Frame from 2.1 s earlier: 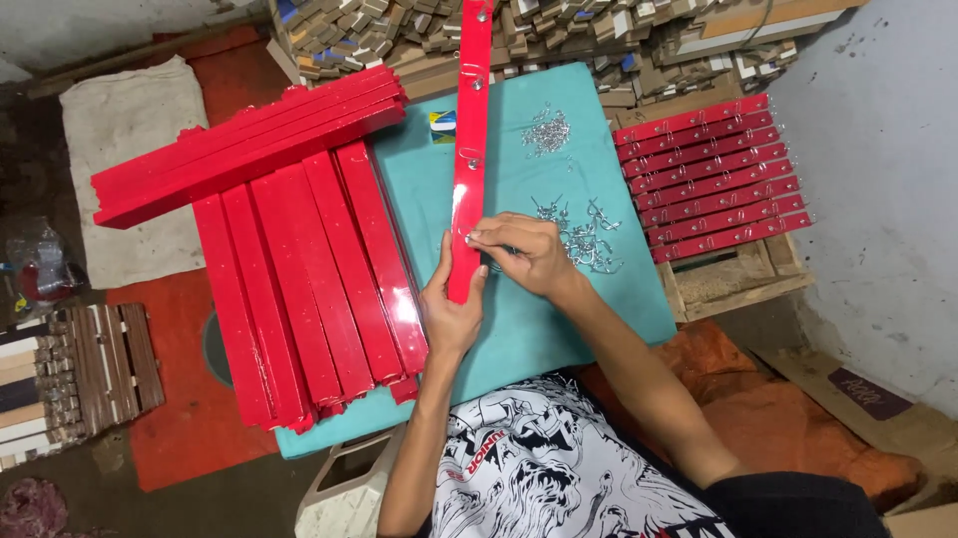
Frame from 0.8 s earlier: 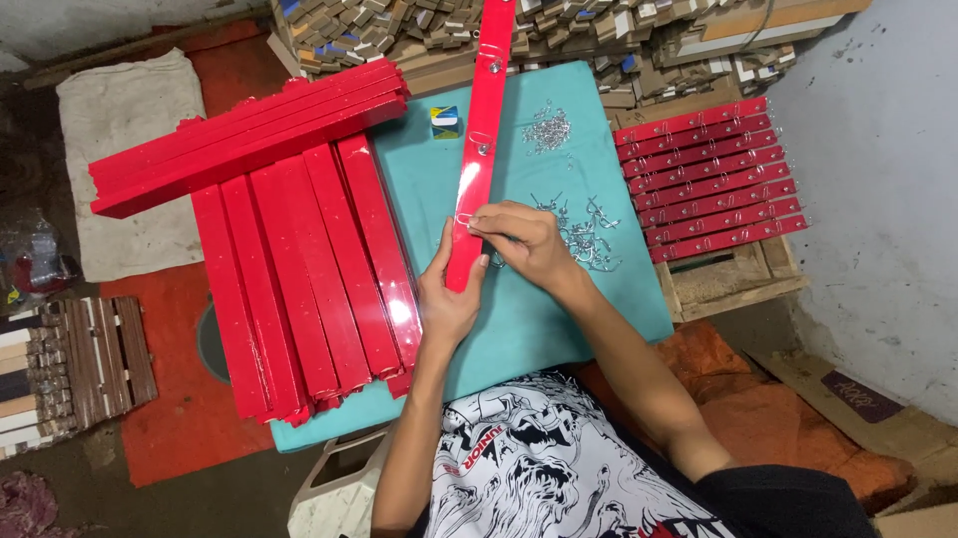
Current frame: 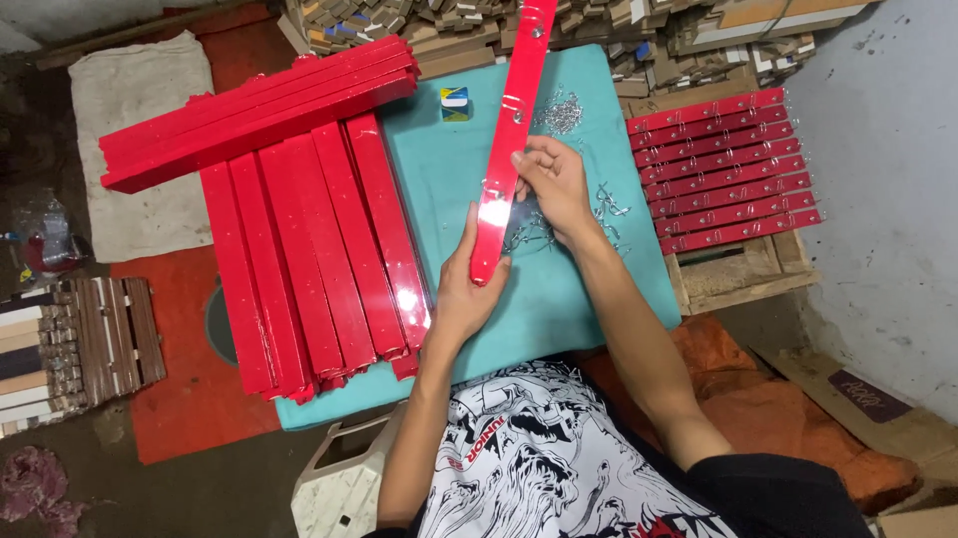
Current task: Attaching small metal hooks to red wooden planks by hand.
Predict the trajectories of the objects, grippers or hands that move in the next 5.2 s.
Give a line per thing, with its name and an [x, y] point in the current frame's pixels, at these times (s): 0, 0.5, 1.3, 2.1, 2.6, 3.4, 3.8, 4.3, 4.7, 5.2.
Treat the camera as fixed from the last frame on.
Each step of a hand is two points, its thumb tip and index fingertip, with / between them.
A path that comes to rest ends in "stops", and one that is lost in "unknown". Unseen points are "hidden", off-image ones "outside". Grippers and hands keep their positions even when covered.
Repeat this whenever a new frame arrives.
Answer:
red wooden plank with hooks: [516, 114] [532, 108] [592, 104] [577, 119] stops
small metal hook: [498, 194] [501, 178] [510, 163] [500, 171] [496, 170] stops
left hand: [505, 267]/[474, 210] [490, 255]/[478, 191] [481, 219]/[486, 161] [480, 210]/[482, 164] [475, 210]/[471, 164] stops
right hand: [512, 154]/[514, 142] [524, 145]/[527, 140] [550, 144]/[559, 139] [537, 155]/[545, 148] [536, 154]/[540, 144] [556, 159]/[548, 153] [622, 183]/[623, 179] [605, 194]/[605, 191] [600, 183]/[601, 173] [593, 190]/[599, 183]

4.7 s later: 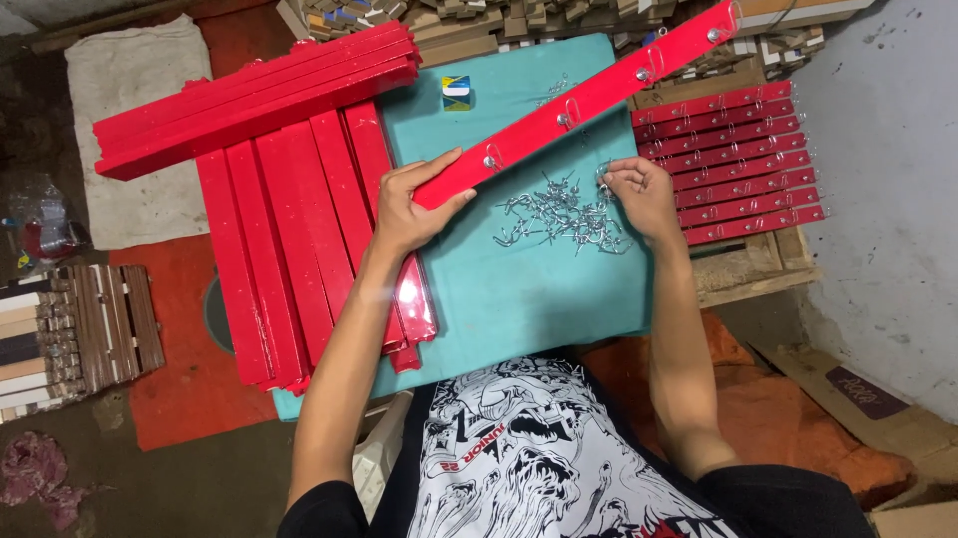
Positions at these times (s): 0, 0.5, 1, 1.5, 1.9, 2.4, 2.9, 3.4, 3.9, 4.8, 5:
red wooden plank with hooks: [575, 109] [575, 111] [575, 116] [575, 116] [577, 117] [576, 117] [577, 124] [576, 128] stops
small metal hook: [603, 176] [597, 177] [590, 184] [586, 181] [592, 182] [585, 177] [592, 184] [585, 182] [586, 180] [583, 183] [580, 187]
right hand: [603, 177]/[605, 166] [596, 183]/[602, 176] [595, 194]/[590, 170] [588, 182]/[592, 165] [594, 195]/[592, 189] [594, 190]/[580, 176] [595, 200]/[596, 192] [594, 190]/[584, 181] [592, 181]/[584, 177] [580, 198]/[585, 172] [577, 202]/[583, 172]

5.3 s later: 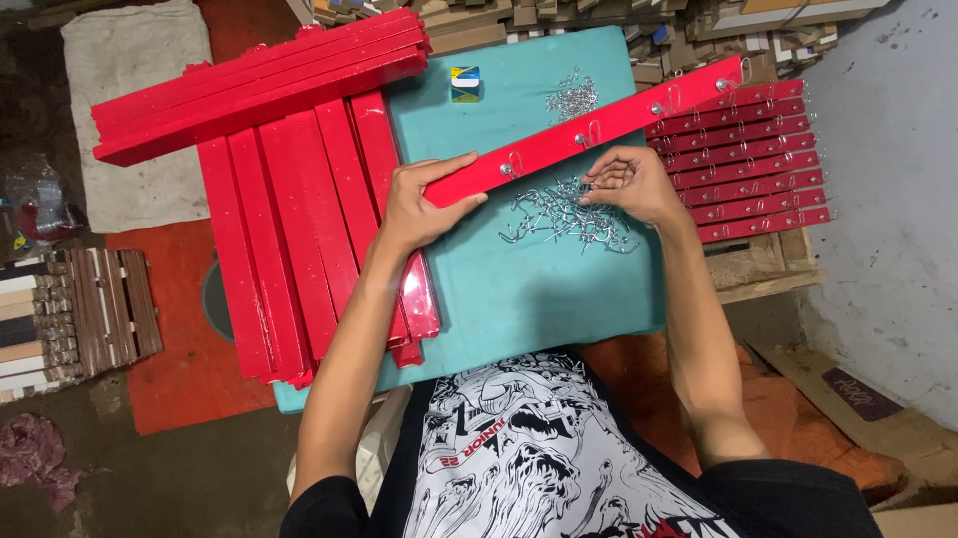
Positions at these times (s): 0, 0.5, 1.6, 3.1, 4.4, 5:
red wooden plank with hooks: [587, 133] [586, 135] [587, 128] [579, 122] [574, 98] [563, 105]
small metal hook: [507, 166] [510, 167] [508, 163] [502, 159] [508, 147] [505, 147]
small metal hook: [584, 187] [579, 179] [480, 195] [448, 193] stops
left hand: [484, 202]/[482, 156] [486, 203]/[483, 157] [486, 203]/[479, 157] [474, 200]/[475, 150] [471, 199]/[478, 141] [462, 200]/[476, 141]
right hand: [581, 205]/[588, 172] [581, 179]/[587, 165] [487, 201]/[491, 190] [455, 197]/[458, 197] [459, 202]/[462, 203] [453, 201]/[454, 203]

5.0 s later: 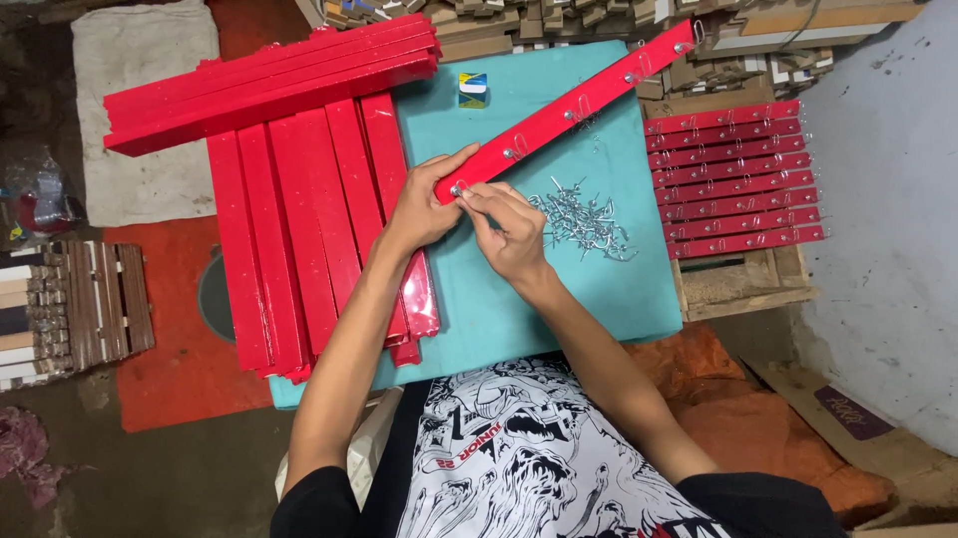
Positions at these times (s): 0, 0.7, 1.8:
left hand: [468, 200]/[485, 143] [464, 193]/[479, 141] [475, 181]/[473, 137]
right hand: [460, 200]/[461, 202] [454, 191]/[454, 191] [612, 140]/[609, 136]

